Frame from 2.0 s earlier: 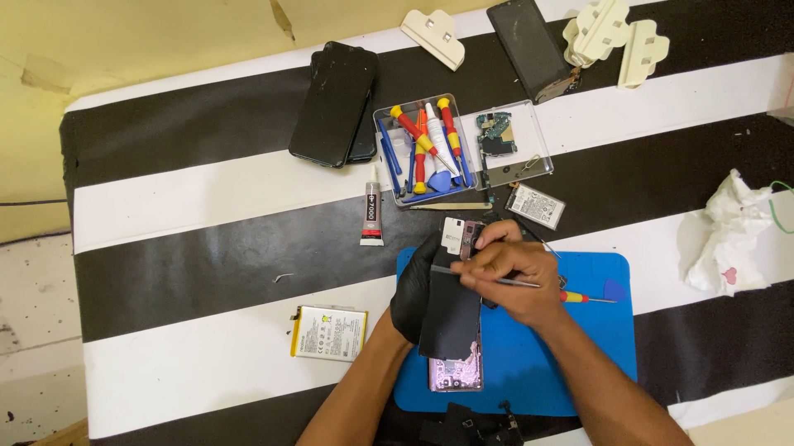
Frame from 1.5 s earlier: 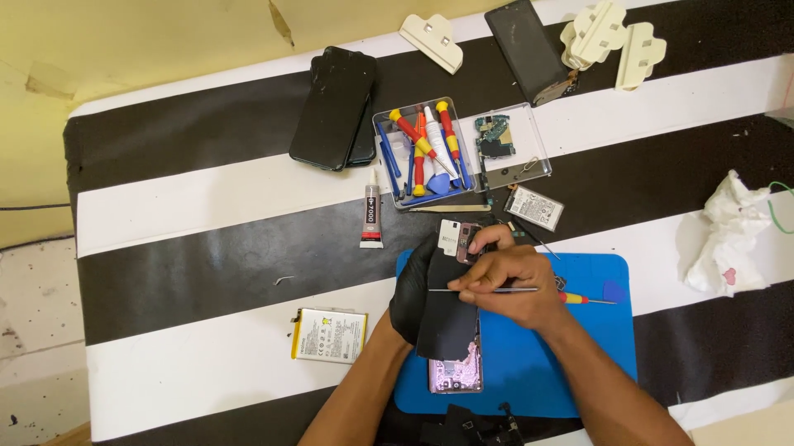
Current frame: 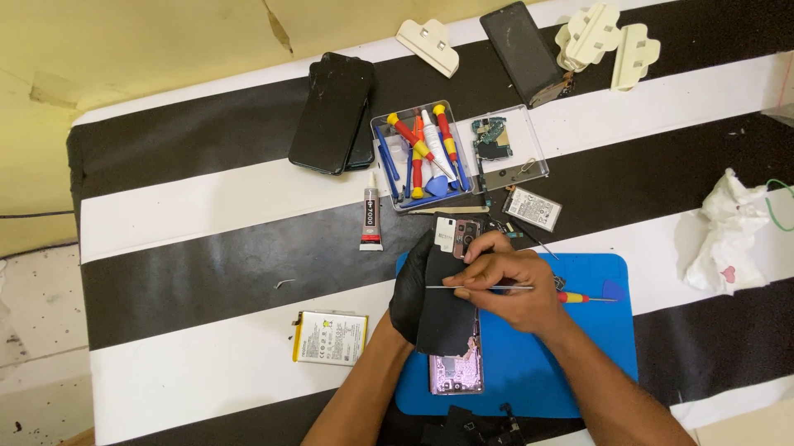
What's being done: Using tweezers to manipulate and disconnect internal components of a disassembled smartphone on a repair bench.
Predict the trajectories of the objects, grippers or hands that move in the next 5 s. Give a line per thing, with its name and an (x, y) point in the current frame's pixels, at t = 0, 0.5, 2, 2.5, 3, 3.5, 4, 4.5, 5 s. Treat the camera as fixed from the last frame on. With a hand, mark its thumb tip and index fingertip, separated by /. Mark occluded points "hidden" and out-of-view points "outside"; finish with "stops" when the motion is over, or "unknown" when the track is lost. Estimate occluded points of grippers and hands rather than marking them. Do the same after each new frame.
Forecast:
black phone back cover with camera module: (449, 292) (452, 293) (448, 291) (447, 291) (445, 291) (445, 290) (458, 296) (468, 297) (473, 299)
metal tweezers: (483, 287) (485, 286) (480, 281) (480, 281) (477, 281) (482, 274) (515, 270) (537, 262) (529, 268)
left hand: (444, 233)/(478, 244) (438, 235)/(479, 242) (440, 264)/(459, 261) (441, 258)/(462, 254) (439, 240)/(462, 240) (448, 235)/(473, 241) (440, 252)/(459, 258) (467, 249)/(477, 257) (472, 256)/(481, 252)
right hand: (458, 293)/(469, 293) (456, 291)/(469, 289) (455, 288)/(467, 286) (453, 286)/(466, 287) (452, 289)/(466, 283) (456, 279)/(471, 278) (482, 268)/(499, 266) (508, 252)/(529, 256) (503, 255)/(521, 265)

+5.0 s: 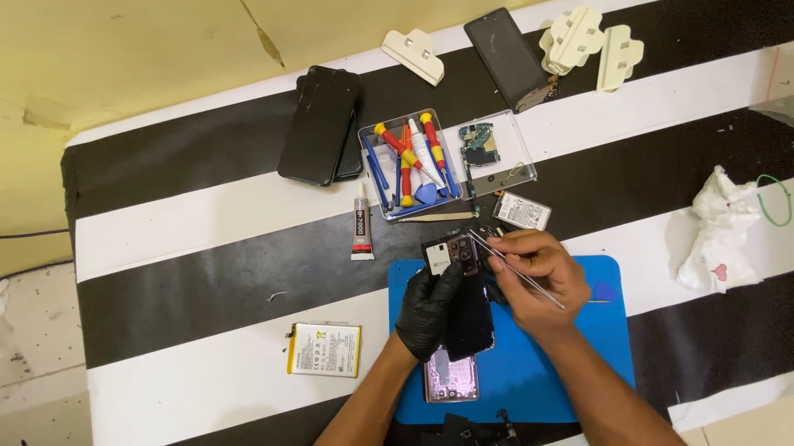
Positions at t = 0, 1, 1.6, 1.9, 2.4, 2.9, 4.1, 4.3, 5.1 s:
black phone back cover with camera module: (465, 302) (470, 307) (460, 311) (456, 312) (455, 312) (455, 315) (472, 325) (472, 326) (468, 332)
metal tweezers: (517, 270) (507, 267) (491, 280) (479, 291) (480, 290) (475, 295) (505, 262) (508, 265) (521, 283)
left hand: (462, 259)/(472, 255) (482, 255)/(481, 258) (451, 253)/(471, 243) (445, 254)/(465, 240) (446, 258)/(466, 243) (448, 267)/(457, 247) (491, 280)/(479, 248) (495, 299)/(482, 264) (473, 281)/(481, 257)
right hand: (491, 258)/(509, 267) (480, 259)/(499, 270) (469, 262)/(482, 280) (458, 268)/(467, 288) (456, 272)/(465, 285) (451, 273)/(458, 289) (471, 257)/(474, 258) (490, 241)/(485, 259) (478, 258)/(488, 278)

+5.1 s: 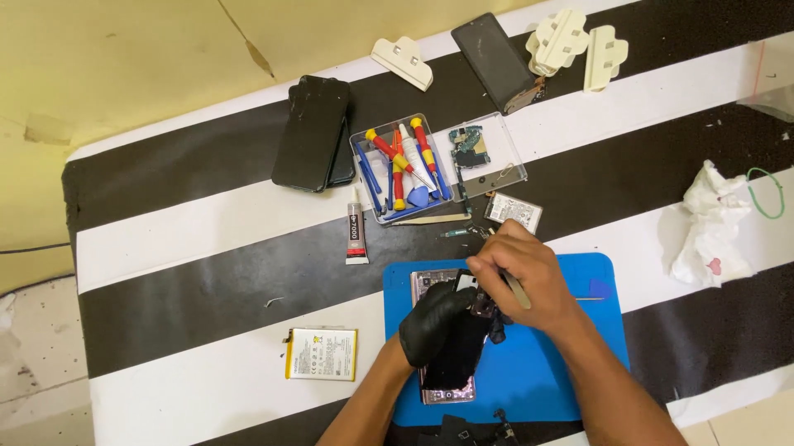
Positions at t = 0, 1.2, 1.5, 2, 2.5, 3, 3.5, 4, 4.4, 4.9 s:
black phone back cover with camera module: (462, 334) (444, 293) (445, 294) (448, 293) (447, 305) (443, 308) (445, 307) (450, 313) (453, 314) (458, 320)
metal tweezers: (511, 284) (545, 222) (518, 253) (530, 216) (472, 263) (462, 266) (493, 253) (496, 227) (482, 213) (479, 211)
left hand: (465, 284)/(473, 259) (413, 254)/(428, 238) (433, 262)/(427, 245) (444, 261)/(438, 251) (430, 254)/(441, 250) (412, 249)/(446, 256) (408, 252)/(444, 252) (414, 263)/(445, 254) (413, 258)/(443, 243) (417, 259)/(447, 244)
right hand: (468, 261)/(479, 280) (536, 220)/(520, 220) (491, 244)/(492, 261) (513, 221)/(496, 238) (460, 264)/(470, 282) (453, 270)/(474, 287) (472, 254)/(469, 253) (481, 241)/(488, 218) (469, 234)/(506, 177) (469, 229)/(497, 172)

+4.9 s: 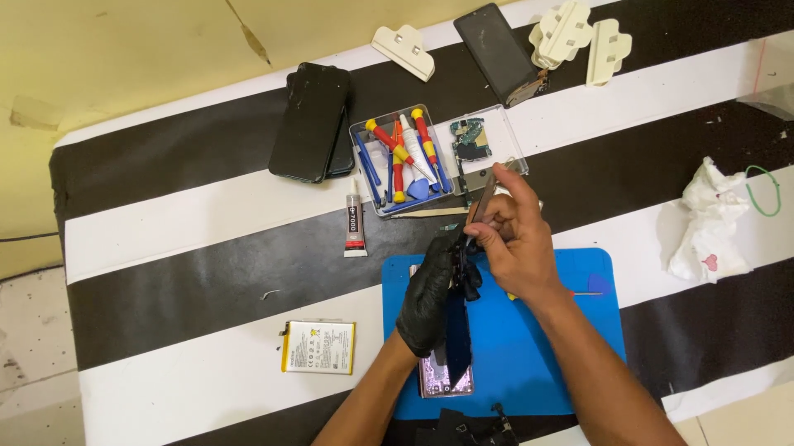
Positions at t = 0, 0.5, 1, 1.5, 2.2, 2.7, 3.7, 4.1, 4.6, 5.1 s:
metal tweezers: (483, 204) (474, 208) (483, 216) (486, 215) (489, 221) (491, 220) (490, 230) (480, 252) (490, 242) (504, 229)
left hand: (416, 254)/(446, 239) (417, 252)/(446, 236) (418, 251)/(445, 236) (422, 251)/(444, 234) (427, 251)/(442, 232) (435, 253)/(442, 232) (447, 259)/(440, 235) (457, 258)/(444, 232) (464, 259)/(445, 230) (470, 260)/(446, 230)
right hand: (472, 223)/(502, 165) (469, 225)/(493, 173) (473, 232)/(501, 180) (473, 230)/(500, 180) (474, 234)/(506, 190) (477, 230)/(514, 188) (479, 239)/(521, 195) (468, 254)/(497, 232) (475, 242)/(512, 218) (489, 233)/(544, 200)

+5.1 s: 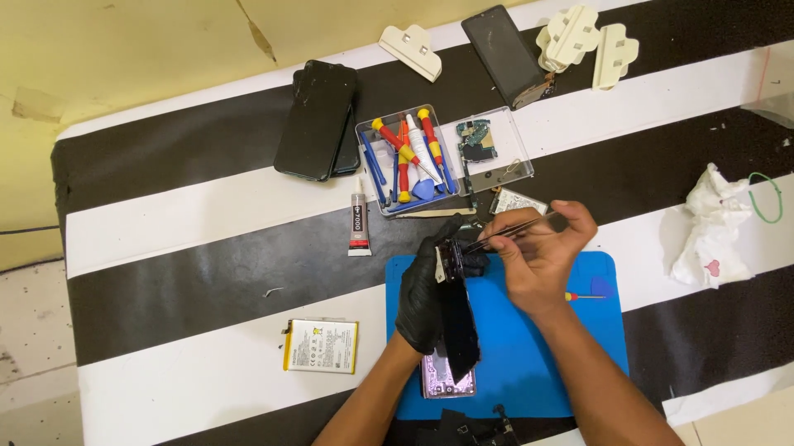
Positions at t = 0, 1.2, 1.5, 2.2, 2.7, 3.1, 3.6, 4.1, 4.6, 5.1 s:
black phone back cover with camera module: (457, 311) (462, 306) (462, 305) (461, 304) (459, 307) (457, 306) (468, 305) (513, 274) (510, 379) (508, 395)
metal tweezers: (510, 230) (472, 258) (478, 258) (477, 257) (490, 253) (484, 258) (486, 264) (558, 236) (525, 312) (535, 325)
pink smartphone body with screen: (444, 374) (444, 374) (444, 374) (444, 374) (444, 374) (444, 374) (444, 374) (444, 374) (444, 374) (443, 310)
left hand: (473, 261)/(449, 230) (451, 258)/(455, 237) (457, 261)/(454, 237) (469, 273)/(455, 241) (461, 275)/(448, 243) (466, 275)/(446, 239) (444, 256)/(456, 251) (417, 247)/(436, 212) (390, 266)/(393, 231) (481, 336)/(422, 288)
right hand: (495, 234)/(552, 202) (464, 256)/(466, 259) (467, 255)/(465, 259) (467, 258)/(464, 256) (476, 249)/(472, 258) (466, 256)/(465, 253) (468, 257)/(470, 264) (547, 221)/(537, 240) (514, 313)/(517, 322) (518, 318)/(522, 318)

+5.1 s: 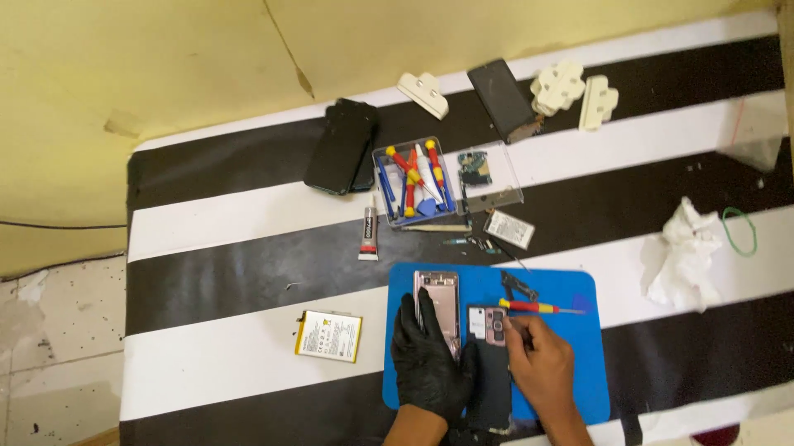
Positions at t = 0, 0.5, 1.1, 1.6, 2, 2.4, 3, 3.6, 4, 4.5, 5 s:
metal tweezers: (521, 333) (524, 331) (531, 349) (520, 323) (526, 319) (504, 369) stops
pink smartphone body with screen: (438, 312) (438, 312) (441, 321) (446, 295) (448, 301) (424, 293) (431, 302) (429, 294) stops
blue plastic opening pick: (581, 304) (581, 304) (581, 304) (581, 304) (581, 304) (581, 304) (581, 305) (445, 294) (440, 293) (440, 302) (441, 312)
left hand: (471, 338)/(421, 291) (465, 336)/(410, 279) (423, 307)/(441, 296) (433, 300)/(433, 268) (430, 283)/(453, 264) (407, 273)/(451, 265) (424, 298)/(420, 243) (447, 321)/(412, 248) (458, 322)/(417, 247) (443, 305)/(413, 246) (440, 317)/(416, 249)
right hand: (507, 327)/(511, 328) (502, 329)/(506, 327) (498, 333)/(502, 326) (503, 332)/(503, 326) (521, 325)/(511, 317) (534, 324)/(532, 321) (572, 315)/(578, 297) (452, 299)/(448, 294) (447, 299)/(440, 299) (435, 309)/(438, 306) (445, 324)/(445, 312)

